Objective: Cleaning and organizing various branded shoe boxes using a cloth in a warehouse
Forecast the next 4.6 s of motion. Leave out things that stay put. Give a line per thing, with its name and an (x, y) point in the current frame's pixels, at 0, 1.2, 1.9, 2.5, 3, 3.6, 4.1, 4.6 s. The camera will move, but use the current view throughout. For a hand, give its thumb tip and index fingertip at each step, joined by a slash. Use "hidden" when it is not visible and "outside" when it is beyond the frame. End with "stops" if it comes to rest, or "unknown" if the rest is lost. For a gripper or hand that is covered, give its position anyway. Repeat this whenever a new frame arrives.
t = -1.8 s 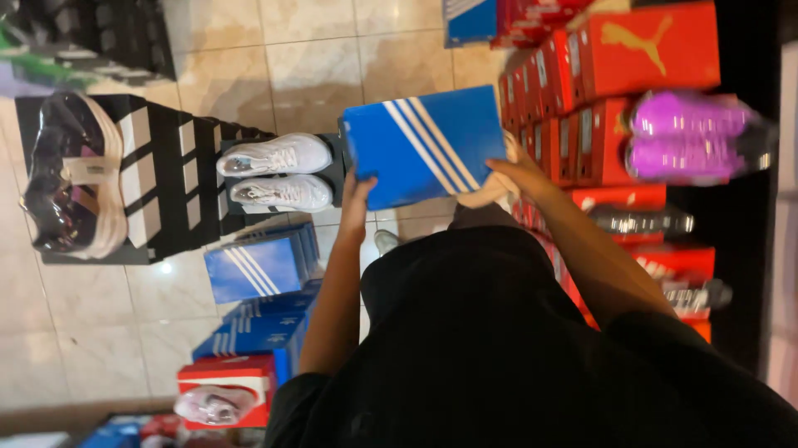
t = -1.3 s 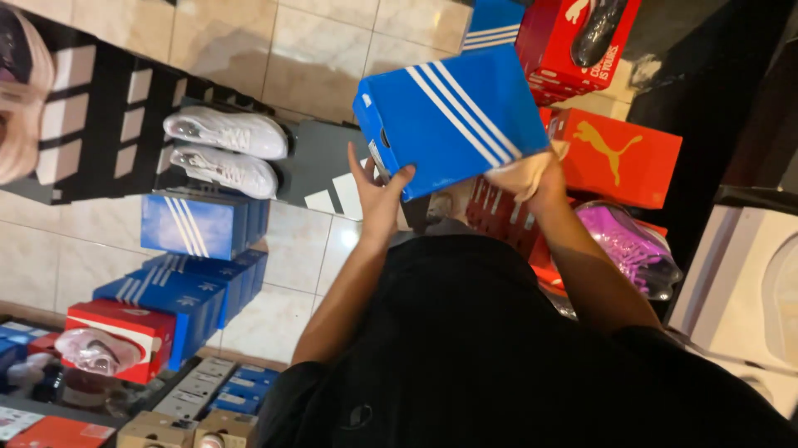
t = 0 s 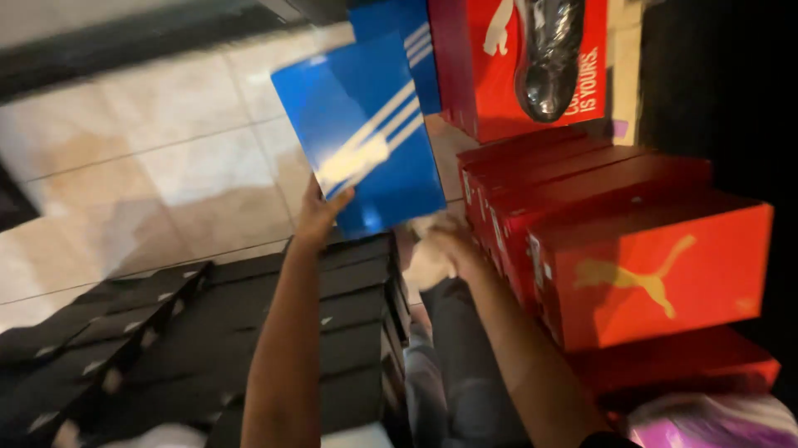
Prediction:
blue Adidas shoe box: (359, 134) (414, 116) (384, 91) stops
blue Adidas shoe box: (203, 434) (203, 434) (203, 434) (203, 434) (203, 434) (211, 419) outside outside
beige cleaning cloth: (430, 256) (402, 166) outside outside (273, 446) (260, 422) outside outside
left hand: (360, 189)/(326, 161) (376, 113)/(366, 111) outside outside outside/(205, 442) (198, 424)/(174, 427) outside outside
right hand: (428, 237)/(436, 235) (424, 137)/(426, 140) outside outside (253, 447)/(262, 427) (236, 410)/(249, 409) outside outside

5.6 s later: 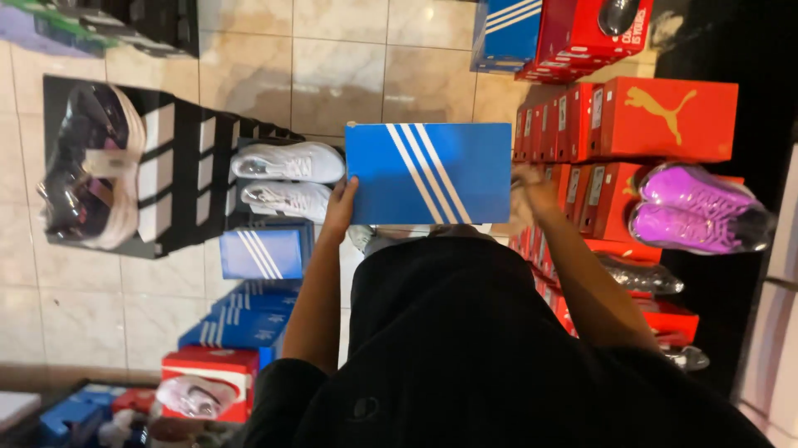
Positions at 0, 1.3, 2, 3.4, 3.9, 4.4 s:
blue Adidas shoe box: (429, 173) (425, 169) (423, 170) (425, 156) (435, 165) (436, 158)
beige cleaning cloth: (524, 199) (457, 118) (467, 127) (495, 230) (397, 229) (367, 252)
left hand: (360, 173)/(349, 170) (357, 159)/(342, 141) (349, 157)/(344, 141) (350, 149)/(342, 133) (359, 150)/(352, 136) (359, 153)/(352, 136)
right hand: (511, 173)/(511, 173) (427, 109)/(439, 117) (425, 143)/(420, 114) (517, 203)/(499, 203) (447, 224)/(431, 219) (367, 227)/(367, 226)

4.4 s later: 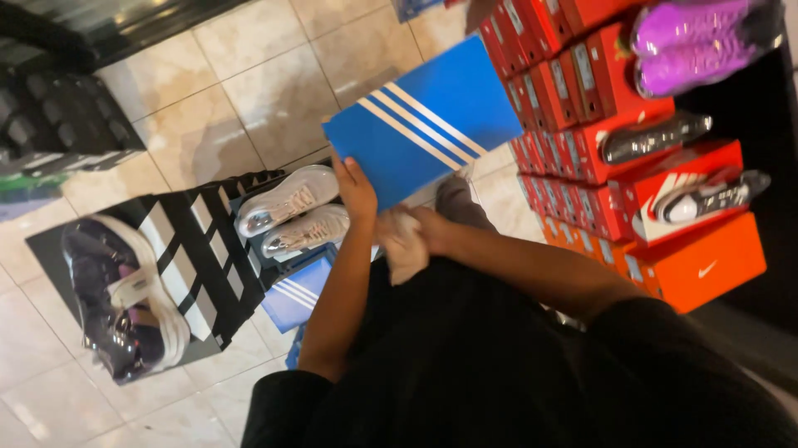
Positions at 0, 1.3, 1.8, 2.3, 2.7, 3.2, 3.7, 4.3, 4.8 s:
blue Adidas shoe box: (424, 123) (408, 128) (414, 133) (421, 126) (425, 101) (382, 90) (383, 87) (385, 99) (402, 83)
beige cleaning cloth: (403, 244) (453, 73) (357, 83) (378, 225) (318, 140) outside outside (424, 25) (443, 126)
left hand: (350, 157)/(334, 144) (465, 36)/(451, 44) (379, 53)/(371, 80) (371, 194)/(356, 202) (298, 130)/(284, 122) outside (427, 16)/outside (437, 49)/(426, 10) (438, 163)/(436, 142)
right hand: (391, 222)/(390, 221) (443, 121)/(489, 61) (468, 113)/(482, 63) (477, 100)/(476, 68) outside (455, 27)/outside (460, 34)/outside (465, 46)/(441, 5) (488, 27)/outside

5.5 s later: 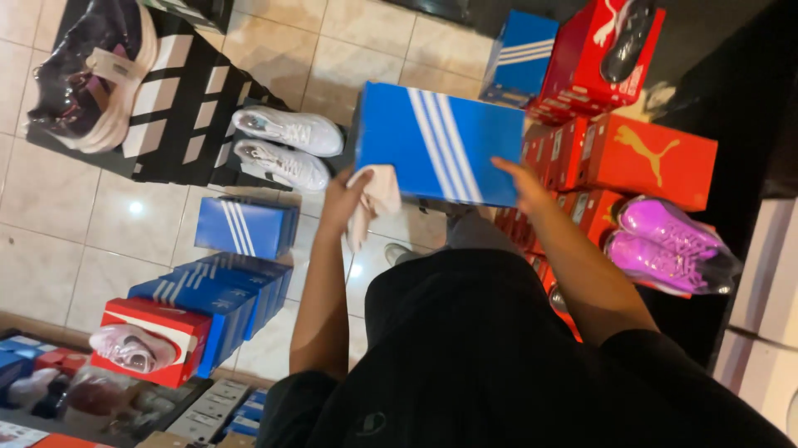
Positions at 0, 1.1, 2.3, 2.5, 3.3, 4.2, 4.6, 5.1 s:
blue Adidas shoe box: (439, 146) (511, 60) (521, 60) (530, 61) (525, 50) stops
beige cleaning cloth: (373, 199) (457, 194) (490, 79) (497, 79) (510, 54) (381, 241) (309, 250) (266, 234)
left hand: (376, 170)/(365, 165) (461, 149)/(454, 126) (507, 64)/(501, 69) (512, 58)/(505, 65) (521, 34)/(519, 42) (333, 264)/(332, 262) (271, 246)/(266, 244) (230, 229)/(205, 235)
right hand: (494, 158)/(504, 152) (507, 158)/(520, 126) (536, 114)/(529, 106) (534, 92)/(521, 89) (533, 99)/(533, 97) (376, 244)/(379, 234) (298, 245)/(309, 239) (260, 235)/(262, 234)

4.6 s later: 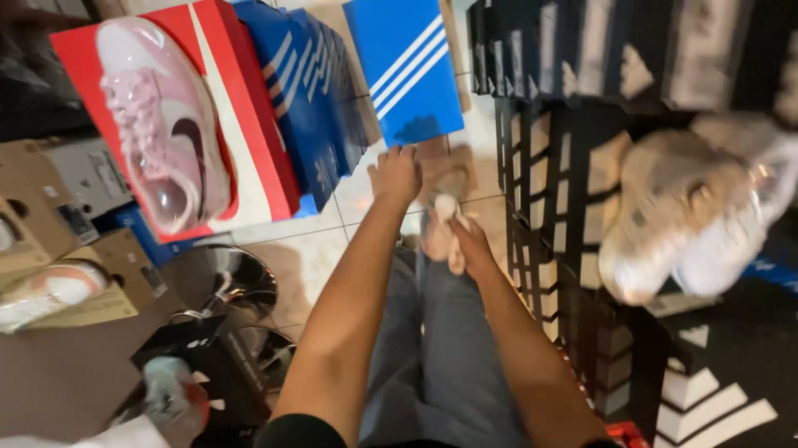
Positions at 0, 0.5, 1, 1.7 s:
blue Adidas shoe box: (404, 68) (411, 60) (423, 95) outside
beige cleaning cloth: (444, 227) (425, 133) (454, 163) outside
left hand: (418, 162)/(413, 146) (383, 36)/outside (404, 60)/(379, 21) outside/(659, 382)
right hand: (448, 215)/(454, 210) (417, 120)/(423, 127) (451, 144)/(465, 162) outside

